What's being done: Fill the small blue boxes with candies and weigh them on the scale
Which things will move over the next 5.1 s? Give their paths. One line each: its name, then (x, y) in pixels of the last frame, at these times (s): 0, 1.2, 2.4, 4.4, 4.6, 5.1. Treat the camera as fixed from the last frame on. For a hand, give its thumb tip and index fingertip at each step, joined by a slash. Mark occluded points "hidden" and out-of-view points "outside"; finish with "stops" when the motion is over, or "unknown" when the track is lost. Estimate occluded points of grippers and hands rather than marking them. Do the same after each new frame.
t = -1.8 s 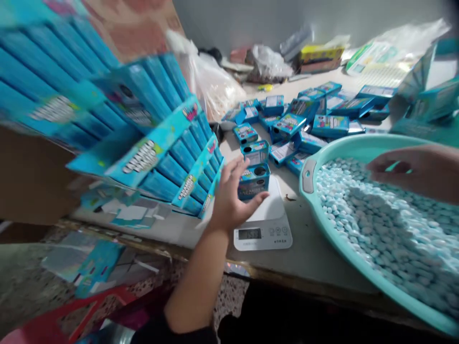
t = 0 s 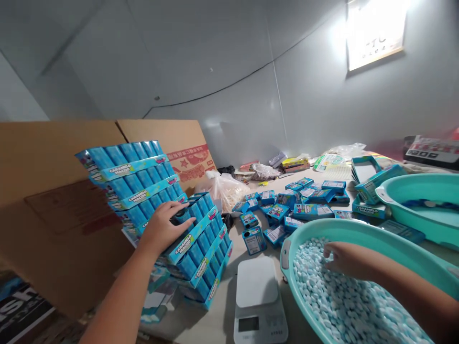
small blue candy box: (184, 214) (178, 223) stops
small blue candy box: (254, 240) (248, 224) (315, 234) (309, 228) (318, 238) (323, 241)
handful of pale blue candies: hidden hidden hidden hidden (361, 214) (328, 210)
left hand: (194, 217)/(190, 203) (248, 228)/(241, 214) (326, 233)/(314, 226) (317, 226)/(306, 217) (327, 235)/(319, 228) (339, 250)/(335, 239)
right hand: (328, 266)/(326, 262) (324, 264)/(327, 261) (333, 273)/(331, 250) unknown

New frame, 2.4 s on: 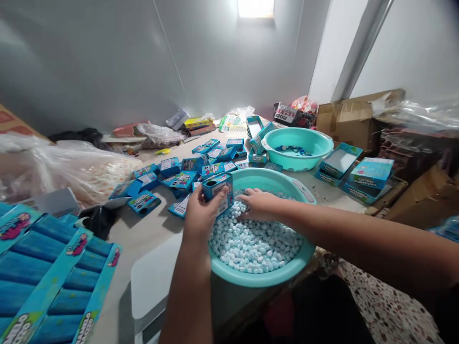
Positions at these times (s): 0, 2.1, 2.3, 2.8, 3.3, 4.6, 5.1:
small blue candy box: (219, 192) (212, 188) (222, 195) (228, 195) (230, 196) (228, 198) (219, 197)
handful of pale blue candies: hidden hidden (254, 161) (229, 163) (233, 169) (229, 192) hidden
left hand: (229, 186)/(219, 184) (220, 183)/(209, 177) (230, 188)/(223, 184) (240, 198)/(237, 190) (241, 198)/(237, 190) (241, 201)/(237, 188) (233, 198)/(219, 181)

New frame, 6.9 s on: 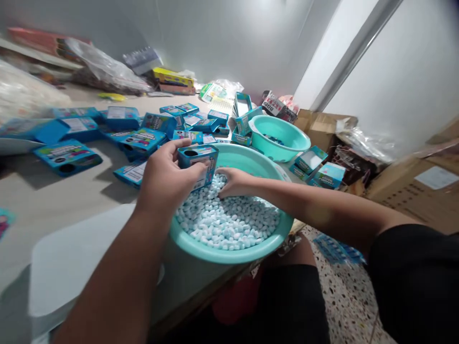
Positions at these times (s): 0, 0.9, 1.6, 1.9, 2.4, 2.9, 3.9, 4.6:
handful of pale blue candies: hidden (237, 132) (207, 137) (210, 142) (211, 143) (207, 145) (205, 154) hidden
left hand: (210, 160)/(196, 144) (210, 159)/(198, 150) (220, 170)/(213, 162) (220, 170)/(212, 160) (218, 169)/(212, 160) (216, 168)/(211, 156) (216, 167)/(211, 153) (216, 165)/(206, 157)
right hand: (220, 196)/(213, 175) (218, 135)/(226, 131) (188, 114)/(193, 119) (194, 114)/(199, 119) (198, 113)/(207, 119) (192, 106)/(199, 117) (185, 104)/(184, 124) (224, 154)/(231, 159)

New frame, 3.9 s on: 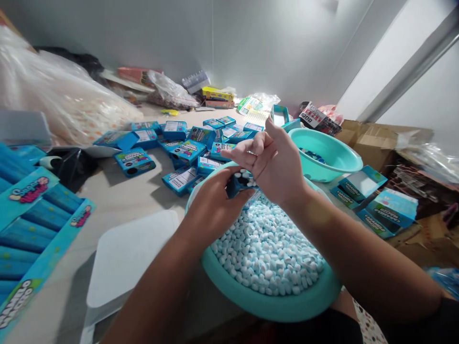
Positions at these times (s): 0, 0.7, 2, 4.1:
small blue candy box: (240, 183) (241, 188) (146, 178) (85, 254)
left hand: (252, 187)/(248, 171) (253, 186)/(243, 175) (168, 186)/(122, 132) (192, 235)/(204, 213)
right hand: (235, 128)/(228, 144) (262, 173)/(268, 180) (232, 169)/(228, 166) (234, 204)/(235, 197)

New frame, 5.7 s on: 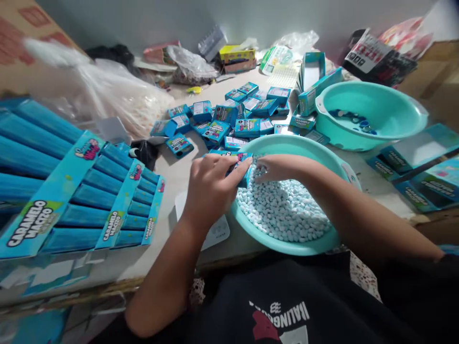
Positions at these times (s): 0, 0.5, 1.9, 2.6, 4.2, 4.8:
small blue candy box: (235, 166) (223, 167) (183, 199) stops
left hand: (235, 181)/(253, 165) (230, 182)/(250, 175) (99, 219)/(149, 186) (119, 213)/(148, 189) (161, 219)/(159, 208) (155, 220)/(151, 208)

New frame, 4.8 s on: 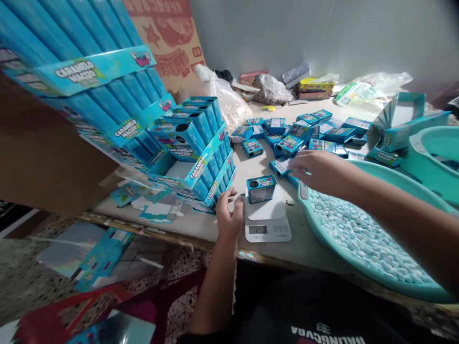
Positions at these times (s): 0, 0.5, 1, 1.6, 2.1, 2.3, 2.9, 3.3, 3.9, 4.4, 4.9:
left hand: (239, 197)/(236, 188) (232, 192)/(232, 188) (236, 193)/(233, 187) (238, 197)/(230, 183) (240, 198)/(231, 184) (238, 198)/(231, 184) (241, 194)/(232, 185) (239, 194)/(231, 185) (238, 194)/(232, 186) (240, 194)/(234, 187) (230, 206)/(231, 202)
right hand: (293, 172)/(290, 175) (346, 212)/(337, 207) (340, 194)/(343, 197) (261, 180)/(253, 183) (302, 165)/(292, 161) (329, 196)/(323, 182) (329, 201)/(326, 199) (331, 195)/(328, 195) (261, 179)/(256, 182) (346, 188)/(348, 190) (352, 187)/(347, 182)

